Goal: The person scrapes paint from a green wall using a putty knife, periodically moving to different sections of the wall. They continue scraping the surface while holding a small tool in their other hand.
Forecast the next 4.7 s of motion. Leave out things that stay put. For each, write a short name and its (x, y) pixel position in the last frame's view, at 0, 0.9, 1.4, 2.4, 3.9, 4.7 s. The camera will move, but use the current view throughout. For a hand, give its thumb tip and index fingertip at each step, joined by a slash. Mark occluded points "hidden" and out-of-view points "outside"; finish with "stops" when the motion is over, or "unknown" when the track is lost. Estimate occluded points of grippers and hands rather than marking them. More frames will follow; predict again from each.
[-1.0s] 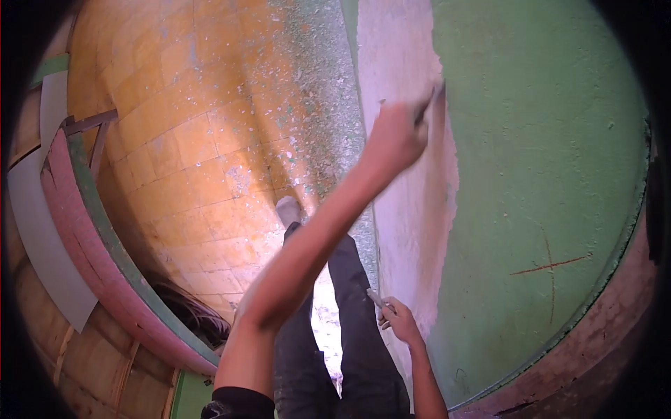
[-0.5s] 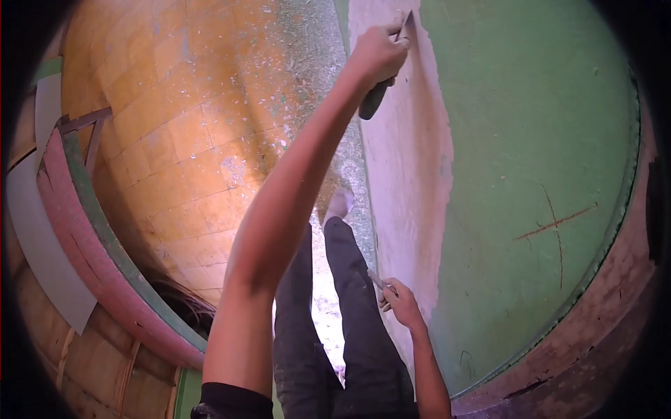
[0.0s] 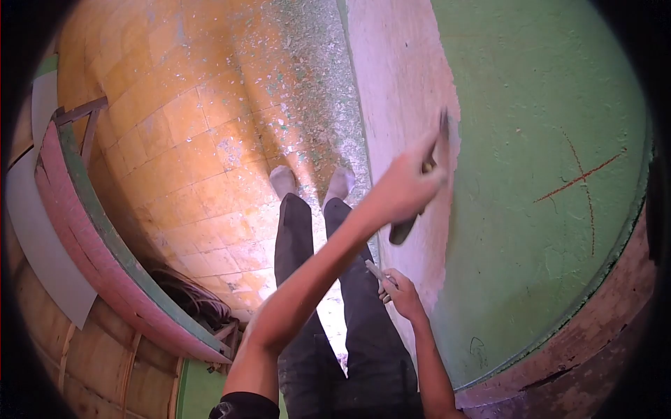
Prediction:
putty knife with dark green handle: (427, 168) (426, 246) (428, 138) (409, 47) (413, 86) outside
small gray hand tool: (380, 274) (381, 273) (383, 273) (381, 262) (381, 211) (376, 198)
left hand: (438, 178)/(434, 116) (430, 236)/(447, 182) (427, 149)/(437, 89) (417, 69)/(423, 17) (420, 97)/(433, 37) (393, 22)/outside
right hand: (384, 281)/(379, 277) (388, 281)/(384, 277) (388, 279)/(382, 274) (388, 267)/(381, 263) (383, 217)/(379, 214) (383, 208)/(377, 205)

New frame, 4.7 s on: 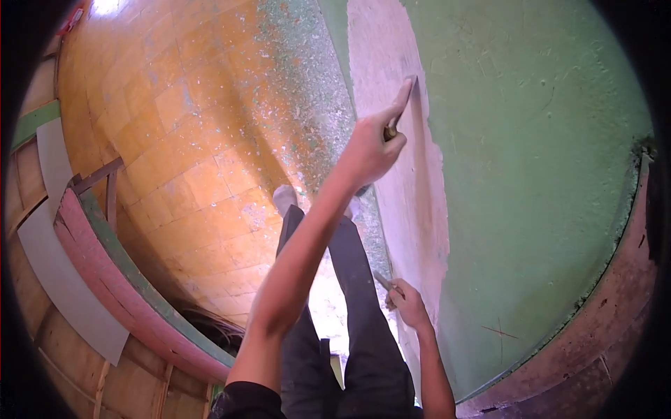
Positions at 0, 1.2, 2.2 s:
putty knife with dark green handle: (391, 131) (407, 214) (413, 230)
left hand: (401, 174)/(404, 129) (412, 211)/(427, 155) (418, 233)/(431, 178)

